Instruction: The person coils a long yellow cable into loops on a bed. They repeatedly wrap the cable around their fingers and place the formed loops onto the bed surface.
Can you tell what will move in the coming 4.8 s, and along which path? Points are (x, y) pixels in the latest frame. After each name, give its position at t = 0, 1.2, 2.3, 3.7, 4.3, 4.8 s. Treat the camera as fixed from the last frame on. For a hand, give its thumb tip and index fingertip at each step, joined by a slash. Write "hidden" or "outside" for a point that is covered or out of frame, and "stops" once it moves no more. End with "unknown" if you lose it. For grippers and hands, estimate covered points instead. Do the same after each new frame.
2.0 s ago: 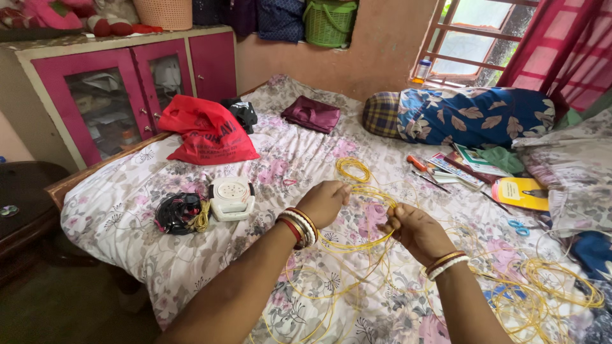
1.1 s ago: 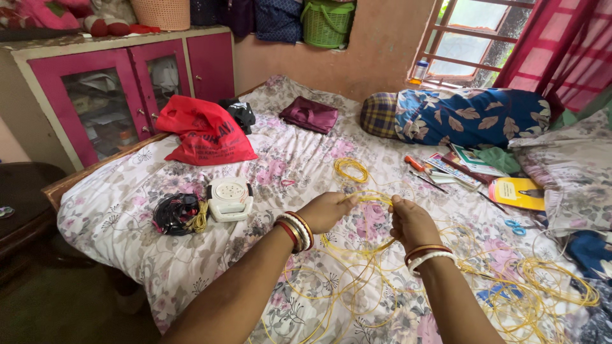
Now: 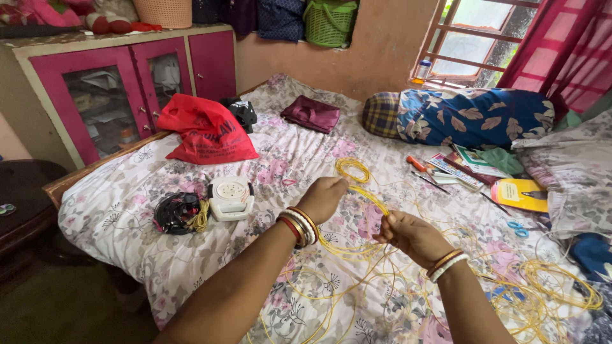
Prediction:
long yellow cable: (354, 222) (363, 229) (359, 218) (347, 230) stops
left hand: (348, 180)/(341, 198) (362, 186)/(360, 206) (350, 179)/(345, 200) (348, 192)/(340, 205) (335, 190)/(331, 206) (337, 189)/(335, 205)
right hand: (392, 216)/(388, 230) (388, 198)/(384, 214) (397, 204)/(393, 219) (403, 212)/(395, 211) (363, 227)/(377, 214) (369, 229)/(368, 219)

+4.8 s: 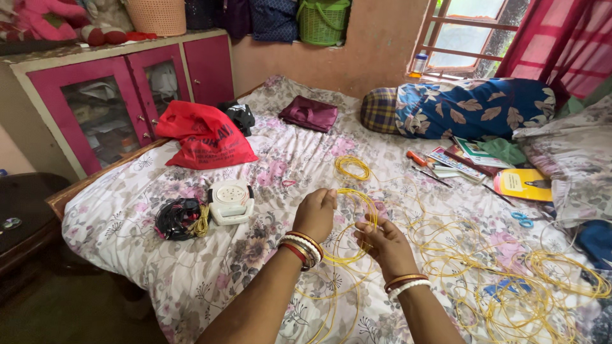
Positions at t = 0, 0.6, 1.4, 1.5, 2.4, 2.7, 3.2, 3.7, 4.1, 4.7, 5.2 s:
long yellow cable: (347, 226) (352, 233) (354, 237) (354, 238) (354, 238) (355, 233) (360, 233) (373, 231) (370, 235) (360, 237) (356, 235)
left hand: (333, 190)/(331, 206) (333, 194)/(332, 212) (341, 201)/(338, 220) (344, 202)/(341, 220) (344, 201)/(341, 219) (343, 195)/(341, 213) (345, 191)/(343, 210) (361, 198)/(363, 212) (360, 199)/(360, 218) (361, 209)/(373, 222) (347, 204)/(358, 219)
right hand: (367, 228)/(366, 218) (401, 214)/(370, 210) (386, 218)/(380, 233) (385, 219)/(381, 232) (391, 220)/(379, 217) (394, 211)/(391, 204) (388, 212)/(391, 214) (411, 198)/(412, 205) (401, 208)/(406, 209) (395, 210)/(389, 213) (392, 207)/(389, 209)

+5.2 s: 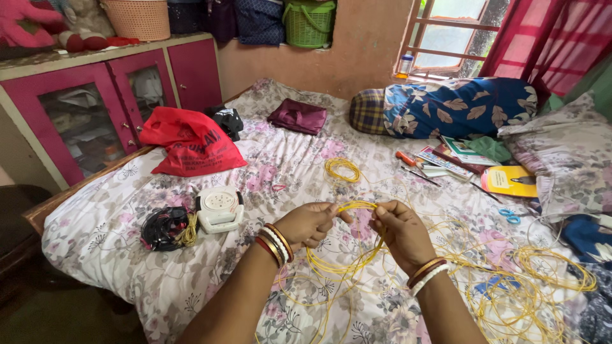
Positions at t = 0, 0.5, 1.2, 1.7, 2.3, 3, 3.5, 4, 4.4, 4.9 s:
long yellow cable: (345, 238) (346, 244) (349, 223) (354, 214) (352, 223) (318, 184) (327, 209) (313, 214) (292, 234) (309, 246)
left hand: (335, 207)/(347, 221) (356, 208)/(354, 225) (347, 187)/(341, 200) (328, 175)/(329, 189) (338, 182)/(334, 197) (286, 150)/(290, 158) (296, 177)/(300, 191) (280, 186)/(286, 200) (255, 205)/(260, 219) (275, 218)/(278, 230)
right hand: (381, 208)/(378, 210) (362, 221)/(361, 219) (366, 224)/(364, 222) (375, 226)/(374, 226) (396, 209)/(376, 224) (532, 208)/(546, 198) (451, 249)/(480, 227) (369, 271)/(370, 224) (360, 292)/(358, 276) (400, 198)/(418, 174)

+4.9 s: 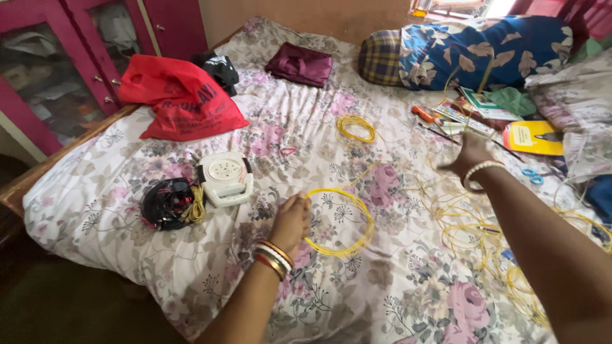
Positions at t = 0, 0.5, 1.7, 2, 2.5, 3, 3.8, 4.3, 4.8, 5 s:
long yellow cable: (338, 222) (349, 222) (419, 232) (420, 239) (417, 244) (413, 234) (415, 255) (420, 249) stops
left hand: (301, 194)/(306, 209) (310, 196)/(317, 211) (374, 199)/(382, 219) (377, 202)/(382, 223) (381, 202)/(383, 223) (375, 194)/(380, 216) (394, 208)/(397, 228) (399, 212)/(403, 211) (408, 207)/(404, 203) (402, 203)/(399, 198)
right hand: (439, 165)/(460, 136) (395, 207)/(382, 208) (472, 230)/(465, 233) (472, 234)/(464, 238) (464, 241)/(461, 227) (451, 234)/(452, 231) (436, 227)/(420, 218) (439, 214)/(431, 211) (439, 212)/(429, 214) (438, 209)/(431, 214)

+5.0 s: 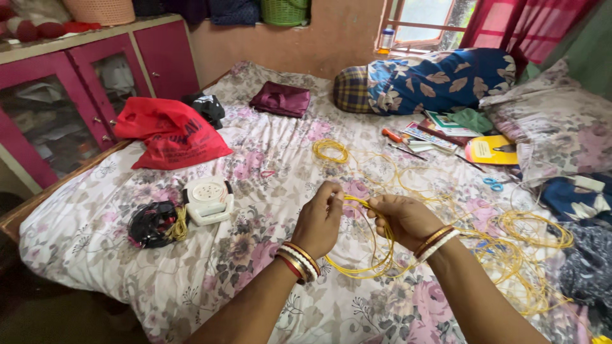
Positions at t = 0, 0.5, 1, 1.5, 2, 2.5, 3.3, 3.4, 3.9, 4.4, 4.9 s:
long yellow cable: (359, 236) (360, 235) (360, 235) (361, 236) (354, 217) (362, 209) (364, 215) (362, 214) (357, 214) (355, 224) (354, 237)
left hand: (340, 196)/(339, 193) (336, 195)/(338, 199) (332, 196)/(336, 198) (335, 199)/(337, 200) (319, 181)/(320, 184) (324, 182)/(324, 183) (337, 189)/(340, 190) (336, 190)/(338, 202) (330, 186)/(343, 182) (337, 192)/(352, 191) (351, 206)/(365, 209)
right hand: (376, 202)/(372, 208) (377, 203)/(374, 208) (377, 200)/(374, 207) (378, 201)/(376, 207) (388, 204)/(380, 214) (386, 183)/(374, 197) (392, 187)/(385, 201) (391, 187)/(385, 201) (387, 193)/(383, 208) (385, 196)/(377, 215) (374, 210)/(361, 221)

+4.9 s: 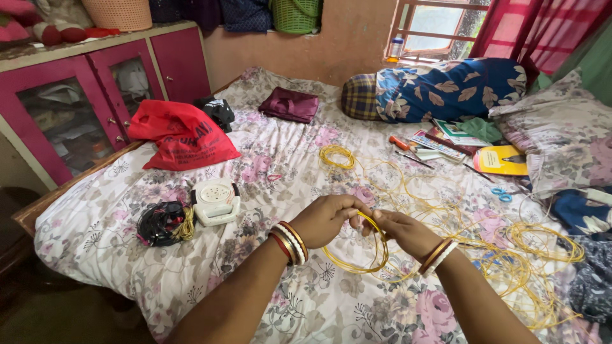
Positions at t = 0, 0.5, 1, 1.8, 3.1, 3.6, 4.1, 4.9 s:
long yellow cable: (356, 241) (350, 237) (356, 218) (358, 245) (359, 225) (366, 233) (367, 253) (361, 232)
left hand: (353, 210)/(367, 213) (338, 209)/(351, 204) (325, 190)/(334, 187) (354, 215)/(355, 228) (330, 203)/(336, 216) (338, 202)/(346, 220) (372, 216)/(368, 231) (339, 195)/(342, 211)
right hand: (376, 215)/(364, 226) (372, 216)/(365, 226) (382, 203)/(378, 220) (367, 219)/(373, 233) (393, 196)/(390, 211) (393, 203)/(394, 216) (379, 219)/(377, 233) (391, 213)/(389, 228)

